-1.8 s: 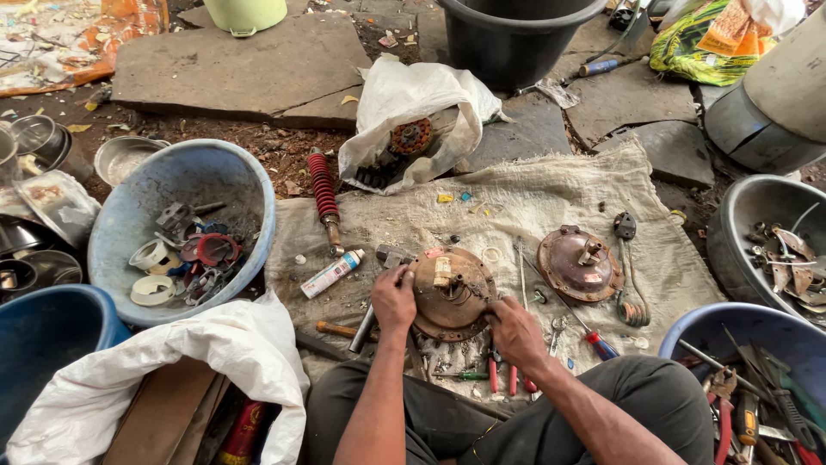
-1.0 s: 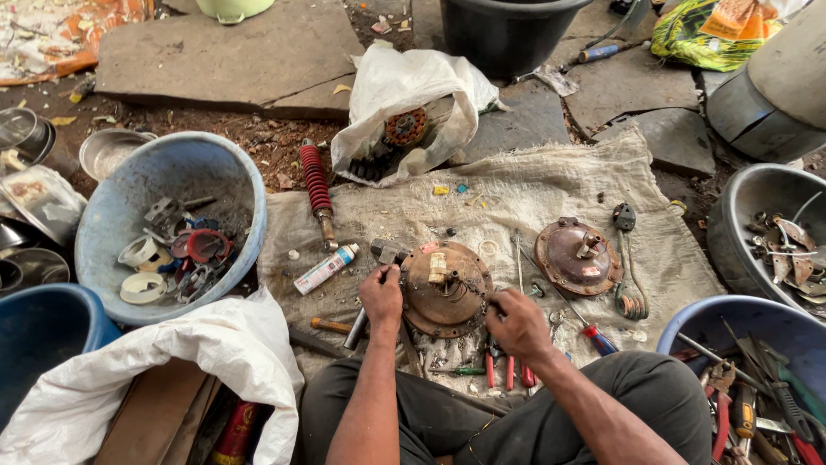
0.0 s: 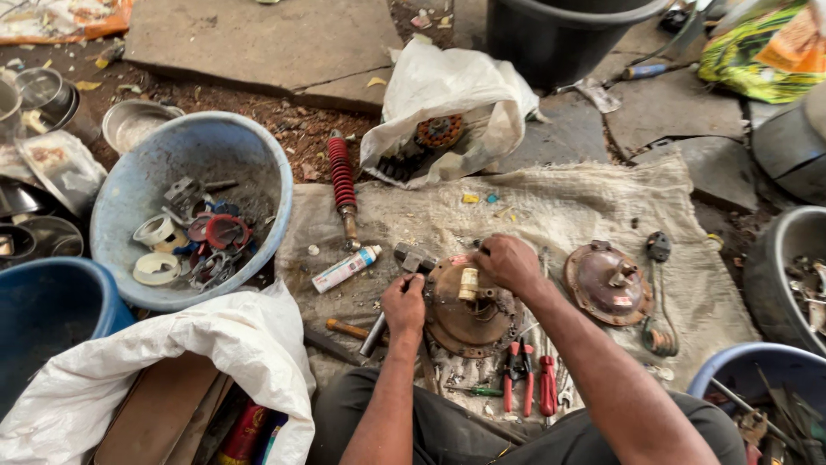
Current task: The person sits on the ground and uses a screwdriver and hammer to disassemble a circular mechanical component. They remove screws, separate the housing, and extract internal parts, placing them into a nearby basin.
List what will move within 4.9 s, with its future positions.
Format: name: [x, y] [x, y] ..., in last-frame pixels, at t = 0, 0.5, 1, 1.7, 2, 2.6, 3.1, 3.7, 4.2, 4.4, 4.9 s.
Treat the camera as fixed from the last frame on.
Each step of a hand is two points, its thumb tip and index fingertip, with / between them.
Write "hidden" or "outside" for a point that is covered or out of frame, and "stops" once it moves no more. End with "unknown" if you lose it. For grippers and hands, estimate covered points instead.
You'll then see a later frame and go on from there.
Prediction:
long red-handled screwdriver: [547, 351] [547, 351] [547, 351] [547, 351] [547, 351] [587, 326] [540, 372] [551, 350] [500, 323] [504, 322] [513, 312]
left hand: [418, 274]/[419, 278] [414, 277]/[419, 276] [409, 275]/[414, 279] [410, 272]/[415, 275] [410, 270]/[415, 272] [406, 278]/[407, 280] [461, 307]/[463, 292] [449, 302]/[452, 292] [451, 311]/[455, 302] [452, 311]/[455, 303] [426, 291]/[426, 277]
right hand: [474, 258]/[490, 265] [472, 257]/[477, 257] [470, 287]/[468, 282] [431, 322]/[441, 323] [555, 306]/[562, 296] [588, 340]/[599, 337] [611, 408]/[591, 368] [574, 321]/[565, 296] [489, 272]/[485, 241] [495, 273]/[492, 230] [518, 260]/[511, 223]

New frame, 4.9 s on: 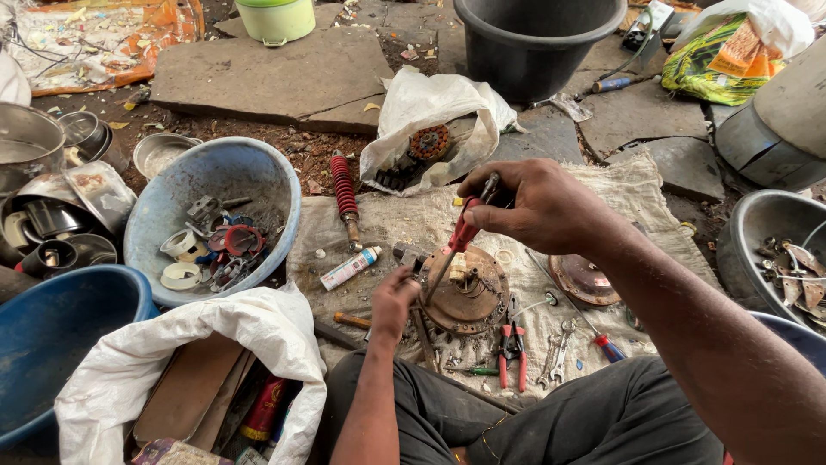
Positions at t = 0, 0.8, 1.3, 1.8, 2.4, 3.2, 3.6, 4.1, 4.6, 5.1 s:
long red-handled screwdriver: [457, 243] [423, 232] [440, 231] [435, 221] [443, 222] [459, 230] [455, 230] [465, 233] [626, 310] [641, 316]
left hand: [414, 284]/[414, 272] [417, 295]/[416, 288] [417, 295]/[414, 288] [417, 294]/[414, 286] [418, 294]/[414, 285] [437, 297]/[435, 292] [436, 296]/[433, 286] [433, 307]/[431, 295] [419, 293]/[415, 299] [400, 282]/[405, 283]
right hand: [467, 217]/[464, 193] [487, 214]/[482, 249] [472, 240]/[459, 191] [457, 221]/[460, 155] [456, 212]/[462, 171] [441, 215]/[461, 153] [440, 219]/[458, 163] [462, 223]/[464, 184] [597, 287]/[609, 258] [592, 300]/[604, 274]

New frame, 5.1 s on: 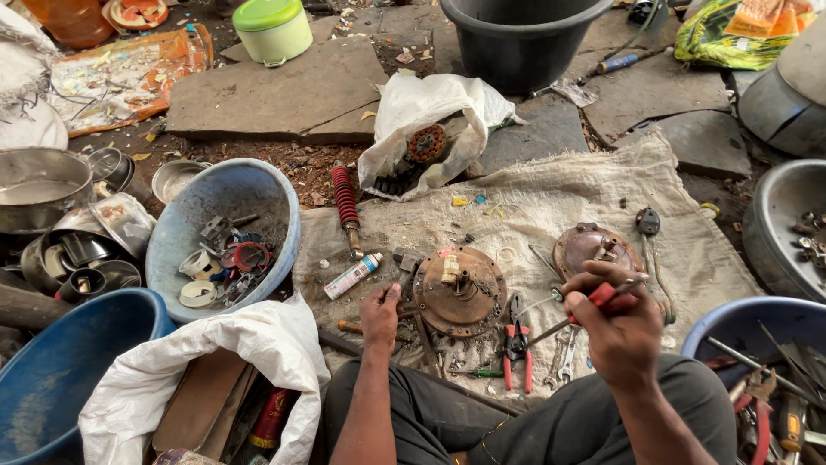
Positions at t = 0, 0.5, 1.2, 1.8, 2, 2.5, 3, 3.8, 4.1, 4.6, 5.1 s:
long red-handled screwdriver: [577, 316] [412, 235] [404, 218] [419, 199] [419, 198] [424, 197] [418, 199] [415, 208] [428, 200] [419, 198] [434, 202]
left hand: [398, 285]/[404, 285] [419, 271]/[421, 264] [422, 268]/[423, 266] [422, 268]/[423, 259] [401, 269]/[415, 275] [427, 301]/[423, 287] [427, 302]/[425, 289] [430, 301]/[425, 286] [430, 298]/[424, 282] [430, 298]/[424, 282] [428, 293]/[423, 275]
right hand: [577, 295]/[588, 266] [399, 226]/[399, 205] [413, 217]/[390, 197] [412, 173]/[420, 151] [413, 180]/[421, 160] [420, 175]/[432, 155] [414, 191]/[427, 170] [413, 171]/[415, 191] [428, 153]/[435, 165] [415, 158]/[425, 172] [436, 164]/[446, 175]

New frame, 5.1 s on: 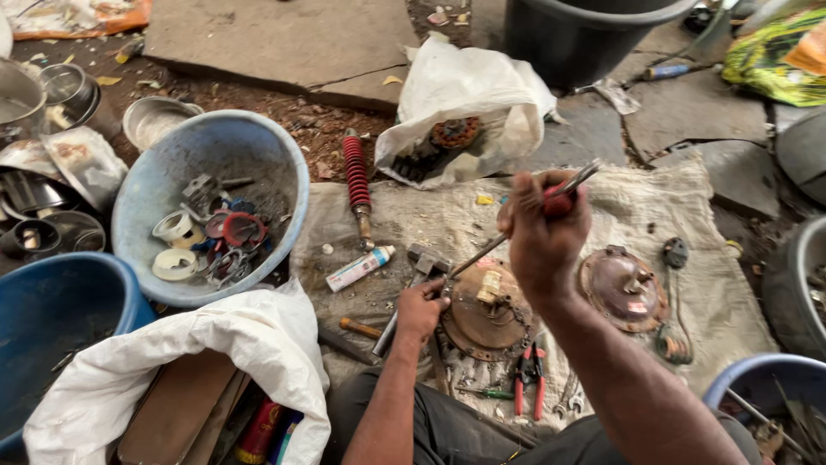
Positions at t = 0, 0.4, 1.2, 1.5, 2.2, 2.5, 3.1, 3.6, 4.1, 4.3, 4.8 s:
long red-handled screwdriver: [514, 230] [674, 303] [671, 309] [660, 320] [671, 337] [677, 329] [657, 329] [674, 329] [760, 323] [705, 289] [608, 296]
left hand: [448, 301]/[444, 280] [444, 302]/[441, 279] [438, 301]/[441, 279] [435, 299]/[437, 279] [419, 311]/[406, 299] [427, 321]/[421, 300] [433, 325]/[423, 325] [442, 337]/[433, 316] [440, 327]/[425, 309] [428, 316]/[418, 302] [434, 303]/[426, 296]
right hand: [528, 186]/[534, 199] [719, 282]/[708, 296] [718, 281]/[730, 290] [701, 299]/[712, 300] [673, 322]/[674, 330] [677, 320]/[674, 318] [663, 324]/[667, 321] [708, 315]/[698, 324] [792, 322]/[782, 318] [733, 283]/[719, 284] [659, 310]/[641, 315]

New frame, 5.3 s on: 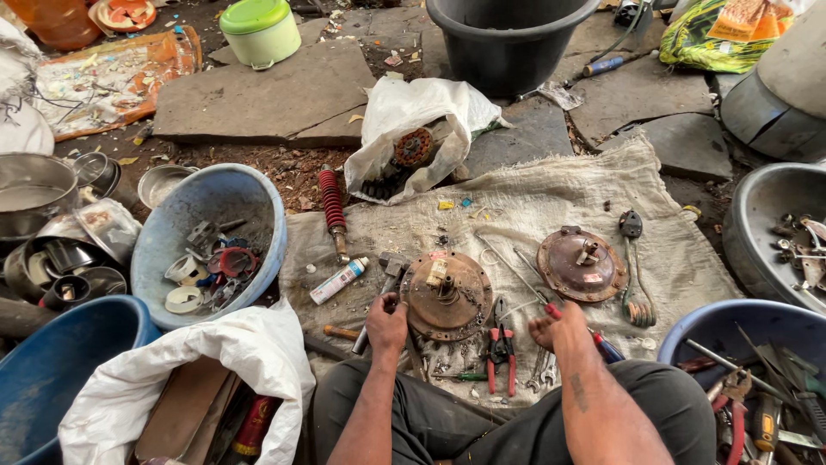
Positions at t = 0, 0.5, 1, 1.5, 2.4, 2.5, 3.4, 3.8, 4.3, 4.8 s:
rusty brown round motor housing with cream capacitor: [445, 296] [452, 288] [461, 286] [460, 290] [464, 298] [462, 298] [464, 295] stops
long red-handled screwdriver: [536, 292] [558, 296] stops
small green-handled screwdriver: hidden hidden hidden hidden outside outside [492, 320] [479, 320] stops
left hand: [402, 303]/[395, 296] [447, 284]/[438, 266] [444, 270]/[438, 271] [458, 276]/[453, 272] [460, 287]/[452, 281] [459, 287]/[450, 282] [459, 286]/[457, 275] [463, 286]/[460, 279] stops
right hand: [538, 310]/[542, 316] [464, 292]/[466, 277] [446, 323]/[455, 292] [479, 307]/[476, 300] outside outside [508, 321]/[503, 321] [488, 329]/[479, 326] [485, 323]/[478, 319] [487, 322]/[480, 314]

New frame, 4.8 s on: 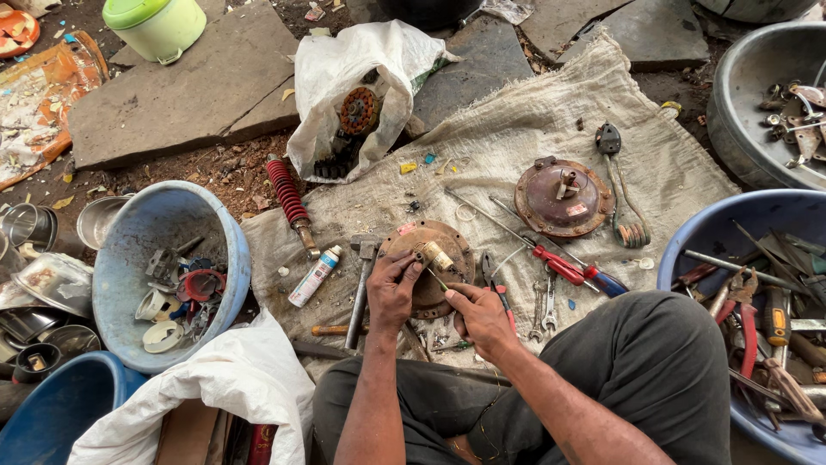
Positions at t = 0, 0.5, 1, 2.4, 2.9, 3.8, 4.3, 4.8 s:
small green-handled screwdriver: [447, 288] [447, 287] [449, 280] [453, 278] [453, 280] [453, 285] [461, 282] [462, 262]
left hand: [419, 265]/[417, 258] [419, 265]/[416, 255] [419, 265]/[416, 254] [403, 273]/[412, 255] [403, 275]/[412, 256] [405, 277]/[414, 257] [412, 276]/[413, 255] [417, 271]/[412, 252]
right hand: [450, 296]/[444, 287] [451, 291]/[445, 283] [452, 290]/[449, 283] [455, 287]/[463, 280] [458, 296]/[466, 294] [456, 293]/[467, 289] [458, 285]/[468, 285] [442, 261]/[452, 279]

